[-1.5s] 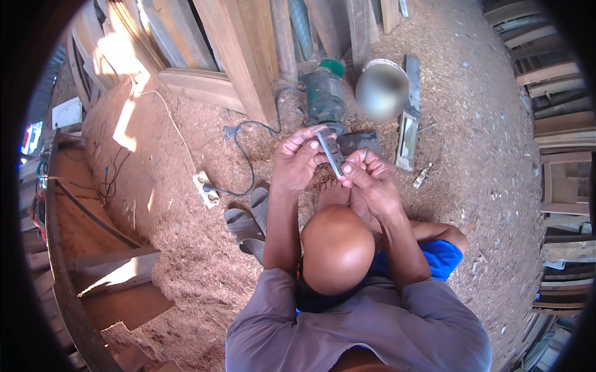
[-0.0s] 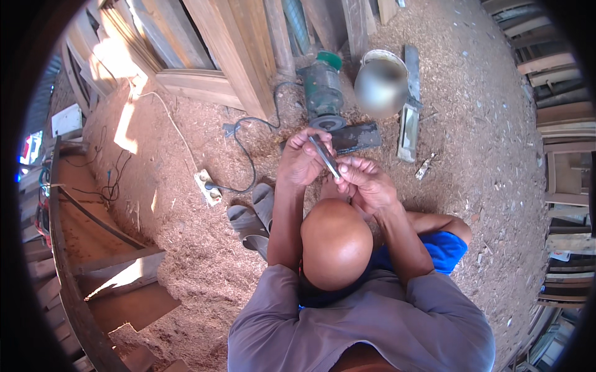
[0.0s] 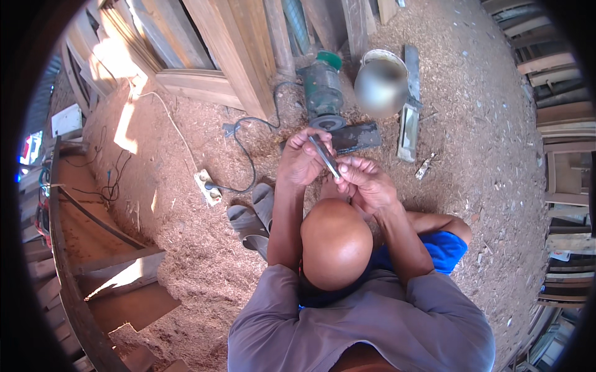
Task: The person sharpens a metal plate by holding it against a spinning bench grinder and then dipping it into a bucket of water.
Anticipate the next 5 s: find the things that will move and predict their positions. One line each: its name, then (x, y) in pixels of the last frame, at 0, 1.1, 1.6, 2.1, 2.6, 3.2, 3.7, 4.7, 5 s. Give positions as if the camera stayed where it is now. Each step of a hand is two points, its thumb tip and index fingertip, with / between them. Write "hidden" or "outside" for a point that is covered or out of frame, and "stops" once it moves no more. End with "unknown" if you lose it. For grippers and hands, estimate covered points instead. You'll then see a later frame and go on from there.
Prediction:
slotted metal blade plate: (325, 156) (322, 153) (323, 164) (324, 159) (335, 146) (336, 146) (339, 150) (336, 153) (334, 148)
left hand: (307, 148)/(325, 134) (313, 156)/(338, 144) (298, 153)/(325, 144) (304, 146)/(323, 133) (331, 141)/(333, 135) (333, 142)/(335, 141) (334, 142)/(337, 138) (325, 154)/(324, 154) (324, 151)/(323, 151)
right hand: (342, 167)/(336, 163) (340, 164)/(334, 162) (340, 172)/(333, 170) (342, 168)/(337, 166) (348, 152)/(341, 159) (350, 150)/(342, 157) (352, 149)/(343, 157) (345, 157)/(344, 156) (342, 150)/(343, 148)

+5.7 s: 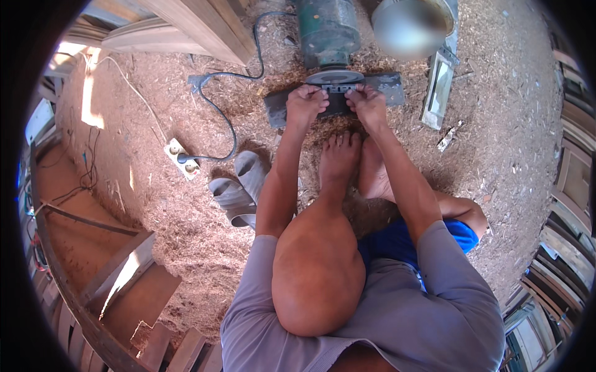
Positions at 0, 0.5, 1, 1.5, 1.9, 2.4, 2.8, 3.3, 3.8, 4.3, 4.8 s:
slotted metal blade plate: (339, 89) (338, 87) (337, 87) (337, 88) (334, 87) (337, 87) (334, 87) (330, 87) (326, 88) (332, 87) (337, 86)
left hand: (323, 90)/(322, 92) (324, 89)/(323, 91) (322, 88)/(321, 88) (323, 87)/(320, 88) (319, 87)/(318, 88) (322, 87)/(321, 88) (319, 87)/(317, 88) (316, 89)/(315, 90) (310, 89)/(310, 89) (316, 87)/(316, 87) (322, 87)/(320, 87)
right hand: (348, 92)/(351, 90) (348, 90)/(352, 88) (347, 90)/(351, 87) (347, 90)/(350, 88) (343, 90)/(348, 90) (347, 89)/(350, 88) (343, 90)/(347, 88) (344, 88)/(343, 86) (339, 86)/(338, 86) (344, 87)/(345, 87) (349, 88)/(349, 87)

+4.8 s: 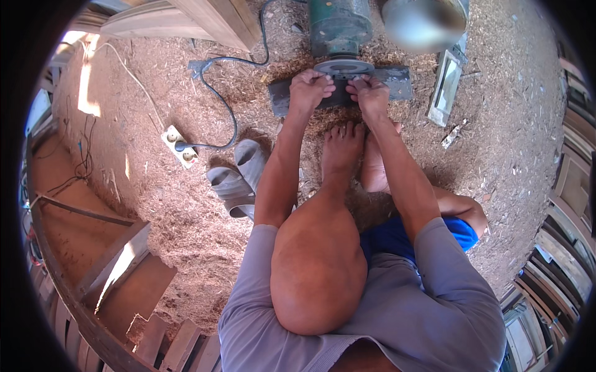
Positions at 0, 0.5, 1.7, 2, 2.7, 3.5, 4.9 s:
slotted metal blade plate: (343, 76) (340, 76) (331, 76) (330, 76) (317, 93) (382, 116) (390, 126)
left hand: (328, 76)/(325, 77) (325, 77)/(323, 77) (317, 77)/(316, 77) (316, 77)/(314, 77) (300, 90)/(300, 90) (384, 111)/(379, 85) (393, 133)/(391, 113)
right hand: (355, 79)/(355, 78) (354, 79)/(354, 78) (345, 76)/(346, 75) (343, 76)/(344, 75) (336, 98)/(332, 94) (389, 130)/(388, 126) (407, 130)/(397, 130)

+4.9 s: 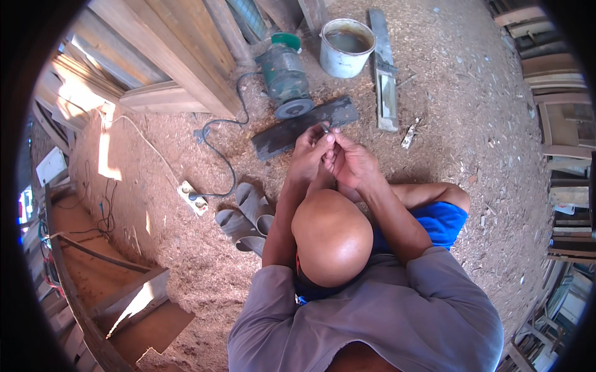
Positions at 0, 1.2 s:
slotted metal blade plate: (328, 132) (318, 145)
left hand: (332, 136)/(330, 126) (311, 148)/(330, 142)
right hand: (338, 129)/(331, 132) (329, 152)/(327, 150)

